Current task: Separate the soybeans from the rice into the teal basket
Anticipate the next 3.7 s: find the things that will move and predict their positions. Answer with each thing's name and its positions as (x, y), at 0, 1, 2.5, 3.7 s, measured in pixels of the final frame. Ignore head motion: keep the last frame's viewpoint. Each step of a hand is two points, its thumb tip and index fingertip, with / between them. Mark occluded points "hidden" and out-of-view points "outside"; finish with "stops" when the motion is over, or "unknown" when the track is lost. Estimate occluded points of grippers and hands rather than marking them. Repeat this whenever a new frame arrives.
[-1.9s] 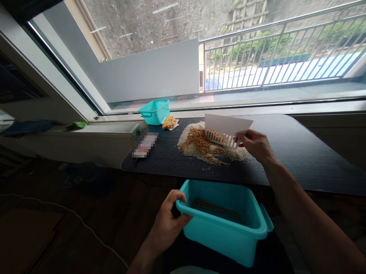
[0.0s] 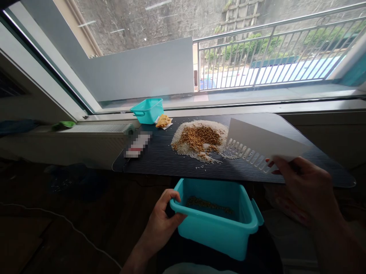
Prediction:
white slotted plastic scraper: (260, 146) (244, 147) (223, 123) (242, 153)
right hand: (268, 156)/(272, 163) (251, 152)/(252, 159) (230, 127)/(233, 132) (253, 158)/(258, 164)

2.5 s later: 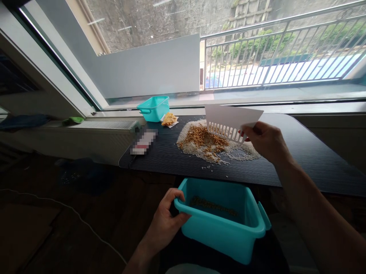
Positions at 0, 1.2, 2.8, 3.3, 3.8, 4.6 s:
teal plastic basket: (218, 218) (219, 218) (219, 218) (201, 211) (211, 215) (214, 216)
white slotted plastic scraper: (230, 123) (251, 155) (243, 159) (209, 160) (250, 156) (243, 145)
left hand: (192, 206)/(182, 206) (193, 206)/(182, 205) (193, 206)/(181, 205) (177, 204)/(168, 203) (188, 204)/(178, 205) (192, 202)/(181, 204)
right hand: (238, 127)/(241, 132) (263, 161)/(267, 167) (256, 167)/(250, 167) (225, 167)/(222, 169) (262, 163)/(261, 166) (252, 152)/(253, 157)

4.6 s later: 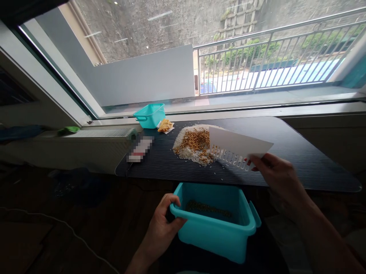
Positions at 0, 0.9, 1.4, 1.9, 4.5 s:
white slotted plastic scraper: (236, 148) (219, 136) (215, 143) (208, 137) (233, 120)
right hand: (245, 154)/(247, 159) (228, 142)/(227, 145) (224, 146)/(225, 152) (218, 141)/(218, 146) (233, 120)/(235, 119)

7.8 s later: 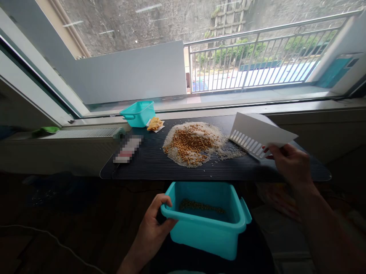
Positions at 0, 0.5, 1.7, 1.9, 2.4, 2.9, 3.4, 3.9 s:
teal plastic basket: (204, 218) (203, 220) (203, 219) (203, 219) (204, 219) (207, 220) (213, 223) (211, 223)
white slotted plastic scraper: (259, 135) (248, 151) (246, 138) (246, 130) (243, 136) (240, 140) (246, 150) hidden
right hand: (264, 144)/(265, 148) (260, 159)/(263, 165) (257, 143)/(259, 148) (252, 134)/(256, 139) (253, 142)/(255, 147) (252, 144)/(251, 149) (262, 155)/(261, 161) unknown

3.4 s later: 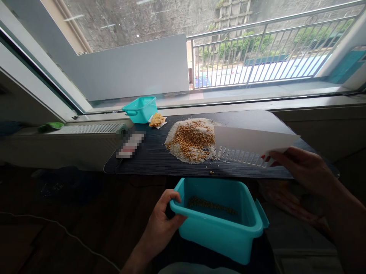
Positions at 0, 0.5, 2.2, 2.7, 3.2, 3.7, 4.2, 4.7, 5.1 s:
teal plastic basket: (216, 218) (213, 218) (205, 214) (205, 214) (204, 214) (201, 212) stops
white slotted plastic scraper: (250, 146) hidden (230, 152) (227, 155) (224, 158) (215, 141) (209, 147) (203, 151) (214, 149)
pile of mixed rice and soybeans: (193, 139) hidden (189, 138) (190, 137) (192, 136) (184, 139) (189, 131) stops
left hand: (188, 204)/(179, 206) (185, 204)/(176, 207) (179, 206)/(169, 207) (179, 206)/(169, 207) (177, 206)/(167, 207) (173, 205)/(166, 205) stops

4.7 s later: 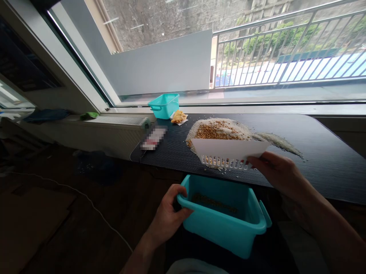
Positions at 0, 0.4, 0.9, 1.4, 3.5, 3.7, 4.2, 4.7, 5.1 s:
white slotted plastic scraper: (228, 154) (239, 153) (234, 156) (227, 161) hidden (244, 163) (274, 155) (259, 153) (263, 157)
pile of mixed rice and soybeans: (216, 133) (214, 132) (216, 134) (217, 135) hidden (215, 135) (214, 140) stops
right hand: (242, 157)/(243, 162) (256, 157)/(255, 163) (256, 161)/(251, 165) (248, 165)/(244, 167) unknown

